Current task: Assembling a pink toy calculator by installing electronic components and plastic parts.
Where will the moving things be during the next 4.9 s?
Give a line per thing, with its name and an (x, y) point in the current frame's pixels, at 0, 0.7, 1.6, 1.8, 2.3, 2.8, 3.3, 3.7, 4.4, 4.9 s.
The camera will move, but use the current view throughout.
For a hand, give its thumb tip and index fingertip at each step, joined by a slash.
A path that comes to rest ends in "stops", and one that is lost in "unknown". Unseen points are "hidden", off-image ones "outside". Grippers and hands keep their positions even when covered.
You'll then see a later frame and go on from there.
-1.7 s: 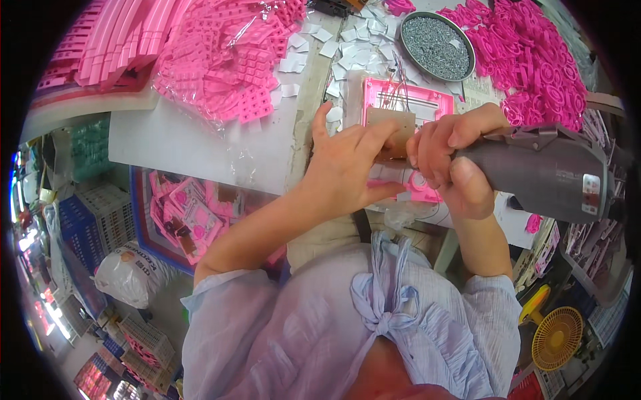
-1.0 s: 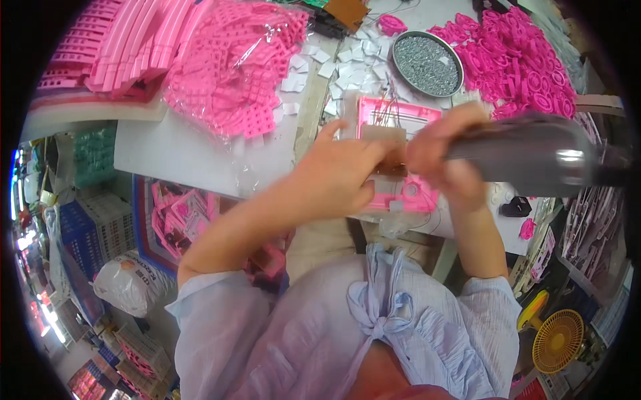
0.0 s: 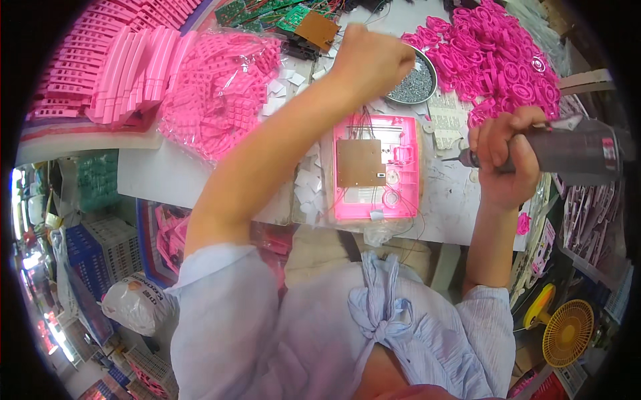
gray electric screwdriver: (556, 152) (516, 196) (463, 122) (499, 157) (463, 118) (409, 113) (456, 67) (485, 68) stops
small copper-colored metal component: hidden hidden hidden hidden hidden hidden hidden (358, 184) (362, 203) (364, 202)
left hand: (408, 70)/(401, 68) (376, 190)/(375, 188) (357, 178)/(354, 175) (368, 173)/(368, 169) (352, 202)/(348, 180) (354, 210)/(351, 185) (376, 220)/(378, 208) (357, 185)/(354, 191) (353, 200)/(349, 200) (349, 198)/(348, 198)
right hand: (520, 142)/(513, 118) (461, 210)/(458, 168) (388, 140)/(397, 120) (436, 163)/(432, 132) (378, 132)/(385, 116) (321, 137)/(341, 129) (384, 95)/(392, 37) (369, 186)/(365, 178) (368, 192)/(367, 185) (370, 192)/(367, 178)

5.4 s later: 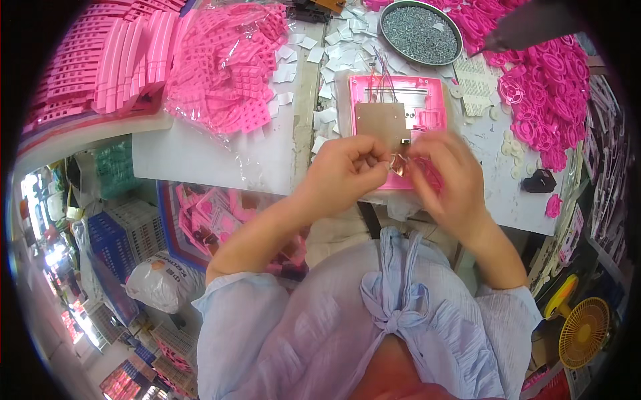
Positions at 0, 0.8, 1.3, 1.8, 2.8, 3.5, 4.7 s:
small copper-colored metal component: (398, 165) (392, 167) (382, 161) (376, 166) (372, 157) hidden (368, 160)
left hand: (386, 169)/(386, 168) (393, 156)/(395, 154) (378, 158)/(385, 145) (350, 132)/(352, 104) (361, 124)/(364, 115) (403, 172)/(407, 95) (405, 201)/(420, 189)
right hand: (411, 166)/(412, 151) (401, 183)/(404, 175) (390, 179)/(389, 166) (398, 190)/(389, 170) (398, 183)/(378, 160) (412, 169)/(406, 152) (435, 193)/(437, 182)

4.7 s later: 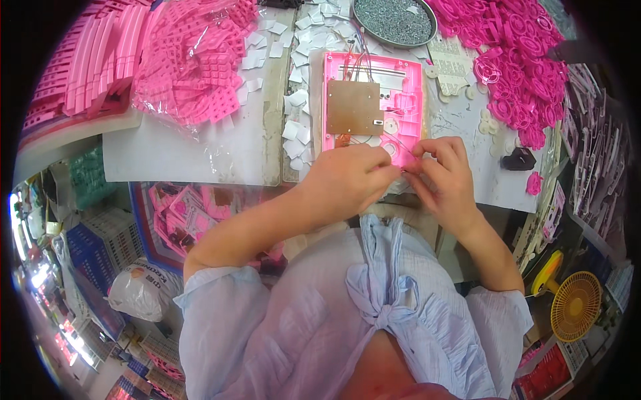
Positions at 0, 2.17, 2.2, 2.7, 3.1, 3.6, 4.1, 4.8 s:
thin wires with metal terminals: (358, 64) (365, 69) (364, 70) (350, 72) (354, 76) (365, 68) (375, 79) (382, 87)
left hand: (382, 183)/(397, 170) (357, 67)/(355, 63) (356, 65)/(354, 62) (345, 66)/(348, 66) (344, 73)/(344, 70) (355, 81)/(356, 73) (358, 79)/(354, 75) (375, 98)/(374, 96)
right hand: (413, 174)/(414, 163) (387, 86)/(388, 77) (381, 88)/(382, 79) (364, 91)/(364, 84) (378, 125)/(359, 120) (389, 58)/(382, 48) (395, 124)/(397, 117) (397, 122)/(399, 116)

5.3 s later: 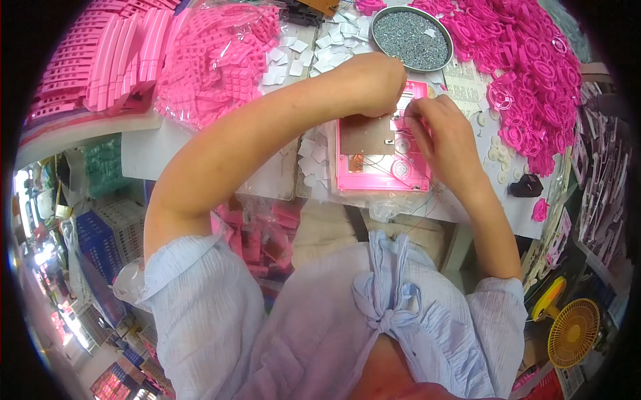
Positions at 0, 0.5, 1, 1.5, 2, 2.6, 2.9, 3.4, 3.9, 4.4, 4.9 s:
thin wires with metal terminals: (400, 116) (399, 114) (396, 115) (366, 94) (385, 85) (374, 109) (364, 112) (362, 101) (373, 108) (377, 111) (377, 119)
black plastic battery holder: hidden hidden hidden hidden hidden (303, 14) (330, 3) (395, 143) (388, 132) (385, 127) (385, 133)
left hand: (386, 107)/(383, 100) (389, 106)/(387, 101) (390, 101)/(382, 99) (368, 63)/(359, 53) (377, 92)/(375, 86) (363, 116)/(365, 109) (356, 119)/(358, 111) (353, 112)/(353, 104) (363, 114)/(362, 107) (361, 110)/(362, 103) (361, 120)/(363, 116)
right hand: (411, 124)/(411, 115) (414, 134)/(406, 123) (413, 131)/(401, 117) (415, 132)/(401, 113) (395, 93)/(393, 77) (323, 27)/(317, 15) (347, 2)/outside (397, 151)/(389, 102) (391, 145)/(398, 110) (395, 145)/(395, 100) (397, 150)/(388, 117)

